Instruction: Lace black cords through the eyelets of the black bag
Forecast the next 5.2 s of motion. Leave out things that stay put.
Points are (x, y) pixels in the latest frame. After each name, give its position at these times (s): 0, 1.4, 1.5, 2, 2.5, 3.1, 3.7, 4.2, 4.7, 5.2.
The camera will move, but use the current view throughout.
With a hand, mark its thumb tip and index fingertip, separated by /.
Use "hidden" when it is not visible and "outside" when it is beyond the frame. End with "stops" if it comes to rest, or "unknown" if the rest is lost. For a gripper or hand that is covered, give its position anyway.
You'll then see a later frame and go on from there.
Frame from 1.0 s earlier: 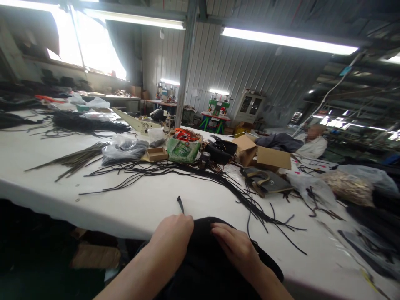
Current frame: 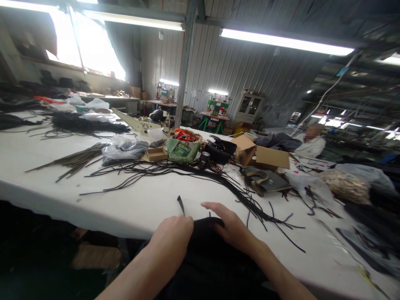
black bag with eyelets: (212, 265) (221, 258) (223, 262) (221, 266) (215, 246) (223, 251) (245, 282) (248, 278) (227, 268) (217, 263)
black cord: (210, 215) (214, 195) (214, 197) (258, 228) (303, 261) (312, 275) (278, 267) (293, 274) (276, 288) (276, 292)
left hand: (176, 234)/(187, 232) (181, 237)/(187, 230) (183, 238)/(188, 226) (200, 238)/(202, 212) (245, 290)/(258, 262) (267, 254)/(267, 260) (254, 260)/(250, 234) (276, 258)/(271, 272) (264, 274)/(263, 280) (266, 281)/(265, 288)
right hand: (213, 222)/(204, 209) (223, 166)/(223, 170) (222, 171)/(222, 174) (265, 261)/(250, 254) (333, 263)/(321, 260) (324, 287)/(314, 283) (301, 280)/(290, 274) (311, 274)/(306, 279) outside/(268, 268) (282, 298)/(272, 278)

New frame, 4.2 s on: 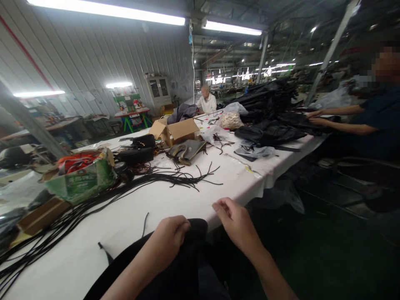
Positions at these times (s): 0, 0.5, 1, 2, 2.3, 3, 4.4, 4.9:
black bag with eyelets: (166, 271) (160, 271) (150, 278) (142, 289) (142, 289) (141, 286) (140, 296) (142, 296)
black cord: (200, 223) (203, 238) (204, 241) (204, 239) (205, 241) (206, 242) (239, 221) (242, 214)
left hand: (187, 223)/(186, 239) (192, 238)/(194, 242) (195, 242)/(198, 247) (197, 238)/(196, 245) (198, 240)/(198, 247) (199, 239)/(200, 246) (190, 279)/(188, 241) (192, 272)/(194, 245)
right hand: (210, 211)/(212, 215) (207, 246)/(195, 228) (206, 244)/(204, 230) (206, 243)/(201, 234) (207, 244)/(202, 236) (204, 243)/(201, 235) (263, 199)/(268, 202) unknown

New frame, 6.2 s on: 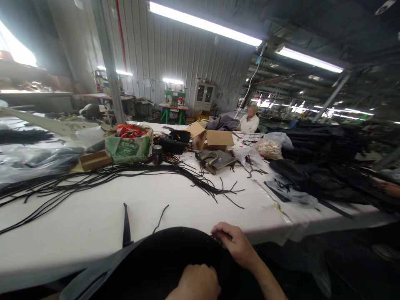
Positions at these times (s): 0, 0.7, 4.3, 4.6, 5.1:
black bag with eyelets: (159, 268) (159, 272) (173, 262) (179, 264) (175, 261)
black cord: (216, 236) (215, 236) (195, 240) (207, 236) (211, 237)
right hand: (217, 231)/(212, 235) (214, 234)/(211, 239) (193, 246)/(188, 245) (196, 250)/(192, 259) (194, 251)/(190, 260)

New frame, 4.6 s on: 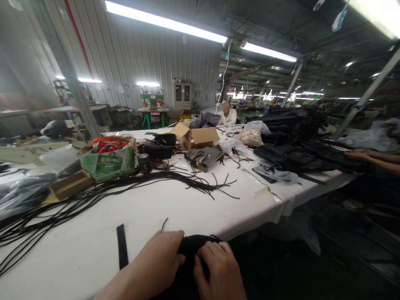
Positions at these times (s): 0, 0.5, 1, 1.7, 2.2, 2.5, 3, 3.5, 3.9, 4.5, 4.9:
black bag with eyelets: (186, 275) (182, 273) (180, 273) (170, 279) (180, 276) (184, 270) (184, 274) (172, 298) stops
black cord: (209, 238) (213, 237) (211, 236) (179, 242) (167, 216) (168, 219) (169, 225) (163, 228) (171, 229) (164, 228) (167, 228)
left hand: (177, 257)/(183, 240) (175, 247)/(182, 234) (175, 246)/(182, 231) (180, 240)/(188, 236) (152, 199)/(153, 203) (155, 200)/(156, 206) (155, 212)/(157, 216) (159, 216)/(150, 241) (173, 243)/(167, 252) (171, 226)/(173, 221) (172, 244)/(180, 227)
right hand: (201, 255)/(199, 266) (199, 257)/(197, 268) (198, 259)/(196, 268) (192, 251)/(185, 256) (213, 243)/(205, 239) (213, 245)/(207, 232) (189, 219)/(195, 239) (167, 227)/(173, 244) (171, 230)/(175, 243) (166, 235)/(171, 250) (166, 238)/(172, 254)

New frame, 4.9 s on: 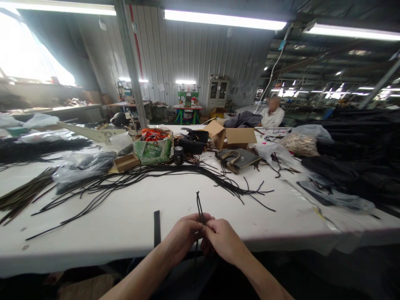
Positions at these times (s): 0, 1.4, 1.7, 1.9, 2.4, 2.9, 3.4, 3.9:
black bag with eyelets: (197, 279) outside outside hidden outside (190, 230) (184, 227) (196, 222)
black cord: (200, 217) (147, 281) outside outside hidden (204, 196) (197, 204) (200, 186)
left hand: (204, 231)/(212, 219) (135, 228)/(131, 231) unknown
right hand: (198, 225)/(202, 240) (218, 289)/(211, 270) outside unknown

